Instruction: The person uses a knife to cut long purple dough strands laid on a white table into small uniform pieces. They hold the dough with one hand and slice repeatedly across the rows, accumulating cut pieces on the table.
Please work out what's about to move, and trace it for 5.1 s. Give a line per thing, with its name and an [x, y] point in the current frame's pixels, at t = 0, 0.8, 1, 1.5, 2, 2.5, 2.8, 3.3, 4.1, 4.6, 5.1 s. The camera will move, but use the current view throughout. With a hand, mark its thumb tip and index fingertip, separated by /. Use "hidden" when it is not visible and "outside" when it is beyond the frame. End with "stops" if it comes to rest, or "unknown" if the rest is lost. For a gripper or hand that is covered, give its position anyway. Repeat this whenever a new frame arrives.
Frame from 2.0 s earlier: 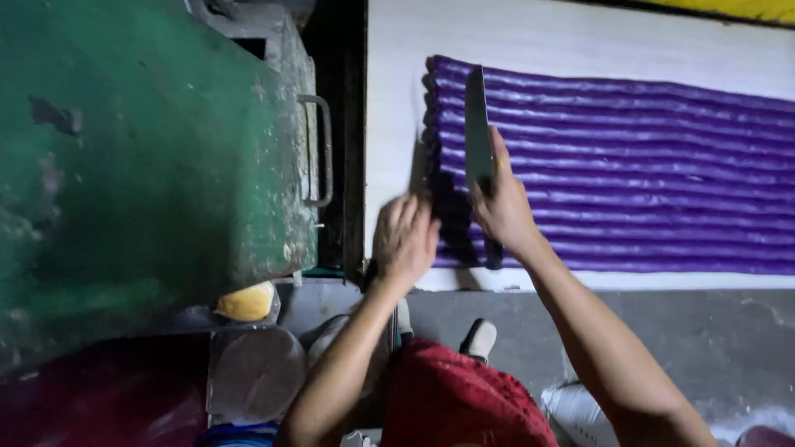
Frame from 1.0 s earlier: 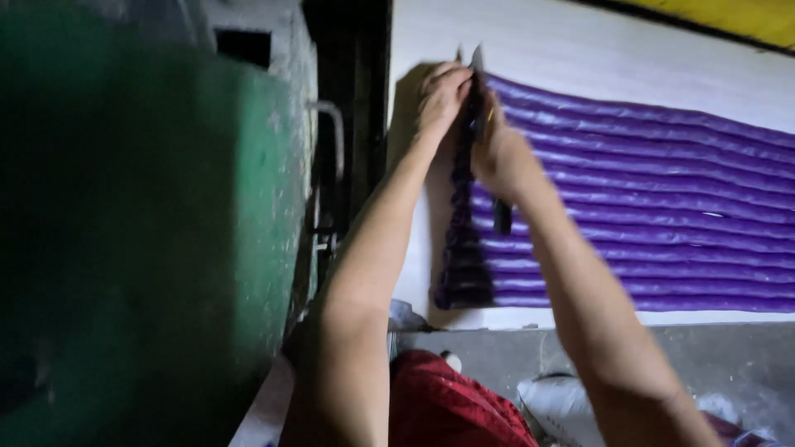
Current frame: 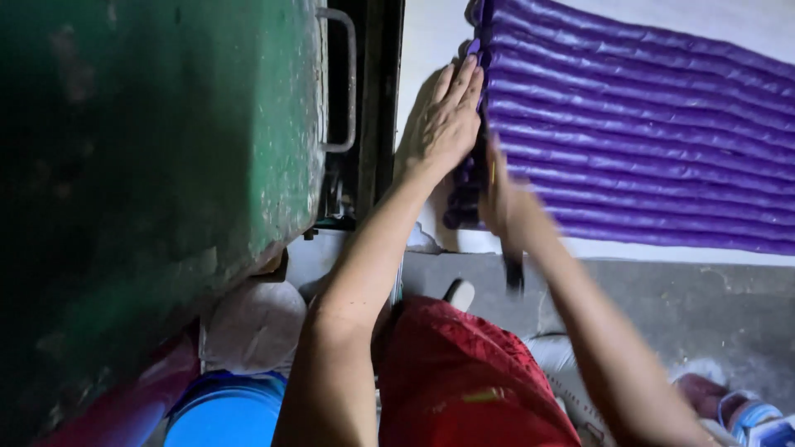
kitchen knife with black handle: [494, 186] [511, 338] [575, 329] [505, 269] [470, 251] [464, 230] [463, 262] [460, 240] [567, 337] [591, 337] [600, 357]
purple dough trimmings: hidden [473, 118] [473, 118] [473, 118] [473, 118] [473, 118] [473, 118] [473, 118] [473, 118] [473, 118] [468, 68]
left hand: [475, 109]/[481, 69] [453, 199]/[461, 164] [435, 193]/[442, 177] [441, 196]/[452, 183] [448, 198]/[451, 184] [445, 205]/[447, 194] [449, 201]/[447, 199] [445, 222]/[449, 203] [453, 226]/[460, 202] [432, 59]/[423, 76] [466, 25]/[460, 35]
right hand: [492, 195]/[499, 134] [514, 367]/[507, 293] [565, 355]/[580, 293] [493, 305]/[517, 236] [462, 285]/[479, 224] [454, 264]/[469, 196] [454, 295]/[464, 229] [446, 272]/[461, 211] [568, 368]/[570, 301] [585, 365]/[606, 301] [595, 383]/[615, 323]

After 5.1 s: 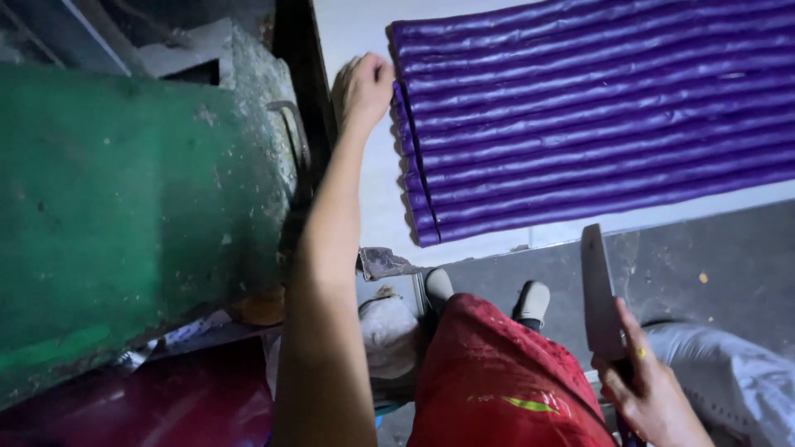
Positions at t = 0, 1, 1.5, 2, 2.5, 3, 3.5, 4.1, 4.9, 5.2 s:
kitchen knife with black handle: [607, 341] [586, 326] [581, 322] [626, 316] [619, 294] [542, 218] [444, 97] [427, 81] [431, 118] [431, 129]
purple dough trimmings: [399, 99] [395, 167] [402, 167] [401, 162] [387, 128] [361, 19] [348, 32] stops
left hand: [385, 66]/[386, 74] [396, 170]/[396, 142] [389, 160]/[404, 141] [409, 153]/[404, 140] [392, 120]/[388, 125] [361, 29]/outside [397, 36]/[396, 19] [397, 33]/[401, 15] [396, 34]/[388, 6] [417, 102]/[416, 72]
right hand: [606, 372]/[619, 301] [589, 356]/[592, 288] [584, 351]/[586, 283] [628, 346]/[633, 279] [630, 325]/[621, 260] [540, 250]/[556, 191] [443, 123]/[455, 56] [428, 104]/[433, 44] [432, 130]/[427, 76] [431, 139]/[426, 86]

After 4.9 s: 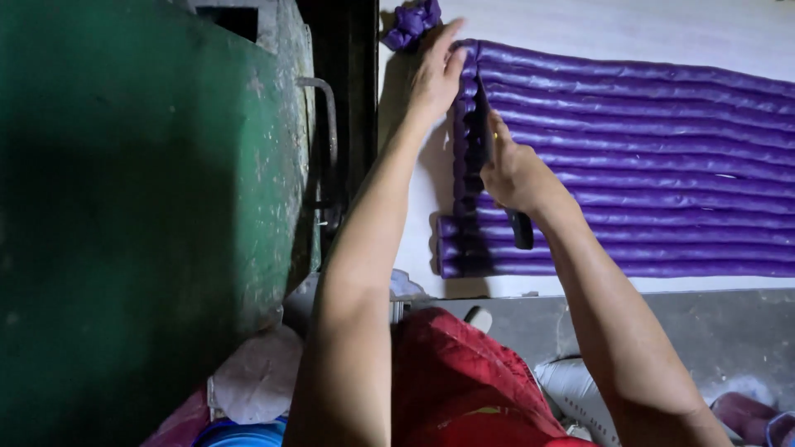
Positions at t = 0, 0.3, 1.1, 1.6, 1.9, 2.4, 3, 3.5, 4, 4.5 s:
kitchen knife with black handle: [492, 153] [490, 164] [500, 296] [558, 314] [513, 141] [502, 121] [509, 162] [513, 255] [516, 276] [570, 229]
left hand: [462, 50]/[462, 18] [463, 125]/[473, 96] [475, 225]/[484, 198] [476, 258]/[477, 228] [455, 84]/[467, 50] [481, 63]/[485, 34] [481, 57]/[485, 23] [482, 132]/[489, 104] [486, 275]/[488, 245] [480, 184]/[483, 163]
right hand: [493, 167]/[497, 108] [490, 175]/[494, 119] [496, 316]/[500, 256] [553, 357]/[575, 283] [505, 168]/[536, 104] [500, 140]/[514, 79] [510, 177]/[511, 119] [511, 276]/[513, 213] [504, 299]/[516, 235] [557, 267]/[589, 201]

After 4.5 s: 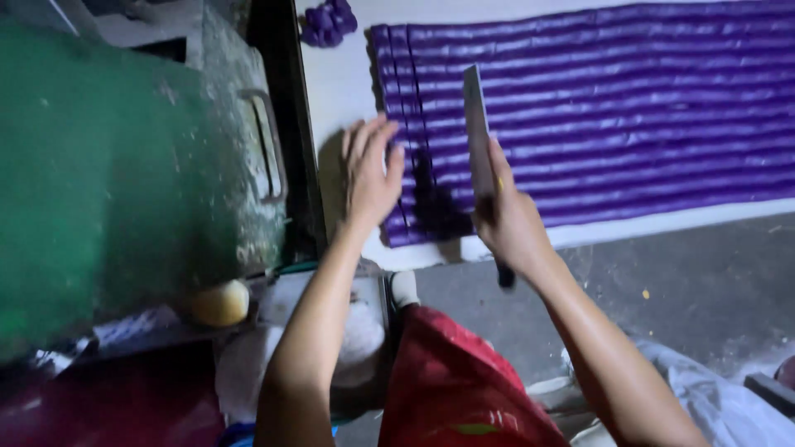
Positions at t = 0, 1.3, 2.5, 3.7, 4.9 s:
kitchen knife with black handle: [483, 171] [451, 145] [542, 229] [459, 100] [512, 314]
left hand: [399, 148]/[397, 126] [416, 120]/[427, 78] [459, 234]/[465, 205] [430, 41]/[427, 26] [463, 227]/[464, 203]
right hand: [481, 211]/[493, 140] [449, 155]/[446, 102] [533, 262]/[550, 187] [459, 117]/[453, 62] [507, 340]/[499, 265]

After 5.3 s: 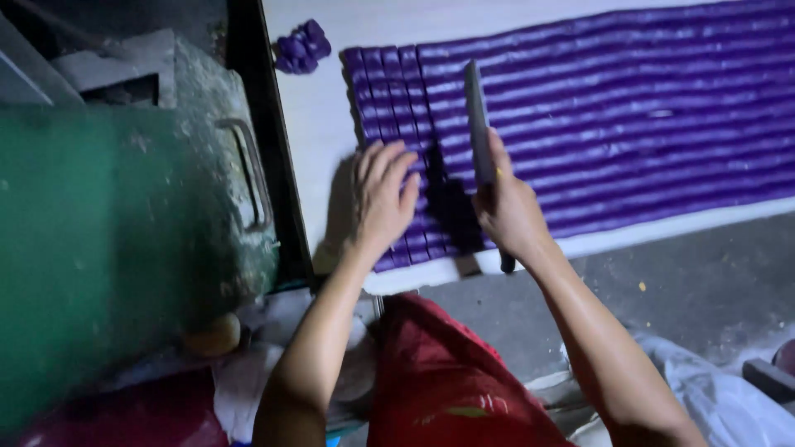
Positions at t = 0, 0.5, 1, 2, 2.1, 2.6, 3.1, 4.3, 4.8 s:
kitchen knife with black handle: [483, 164] [449, 106] [461, 149] [495, 278] [515, 329] [473, 109] [463, 80] [522, 309] [492, 127]
left hand: [418, 176]/[415, 156] [429, 70]/[426, 35] [427, 69]/[422, 44] [464, 250]/[467, 223] [465, 247]/[465, 222] [431, 124]/[430, 97] [441, 67]/[443, 40] [476, 246]/[478, 218] [440, 147]/[438, 124]
right hand: [481, 196]/[493, 135] [454, 134]/[456, 73] [465, 171]/[455, 106] [491, 295]/[487, 235] [509, 341]/[499, 281] [474, 137]/[479, 81] [466, 92]/[455, 38] [516, 324]/[507, 265] [491, 157]/[499, 99]

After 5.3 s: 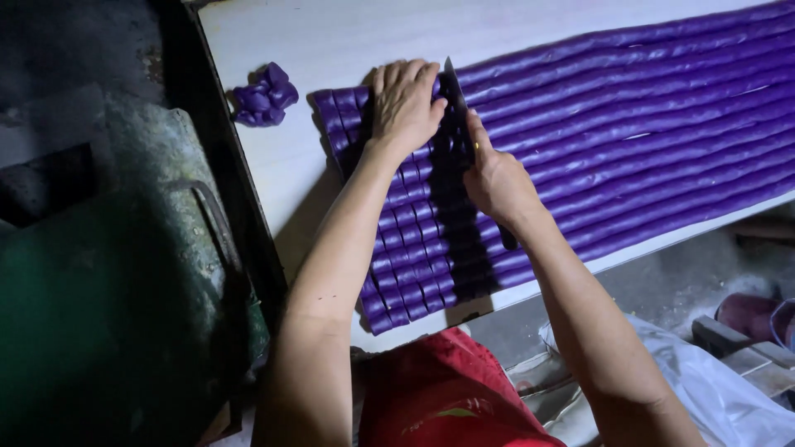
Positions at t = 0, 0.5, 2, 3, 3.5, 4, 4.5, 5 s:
kitchen knife with black handle: [470, 151] [495, 208] [526, 185] [511, 202] [539, 280] [572, 375] [562, 234] [502, 131]
left hand: [446, 100]/[437, 65] [445, 100]/[435, 77] [465, 208]/[466, 185] [458, 90]/[454, 71] [480, 180]/[483, 157] [507, 286]/[510, 259] [510, 289]/[510, 261] [472, 106]/[474, 68]
right hand: [477, 174]/[473, 110] [507, 231]/[487, 170] [523, 219]/[538, 162] [524, 218]/[504, 156] [541, 296]/[524, 233] [570, 387]/[551, 327] [557, 258]/[570, 200] [506, 155]/[510, 92]

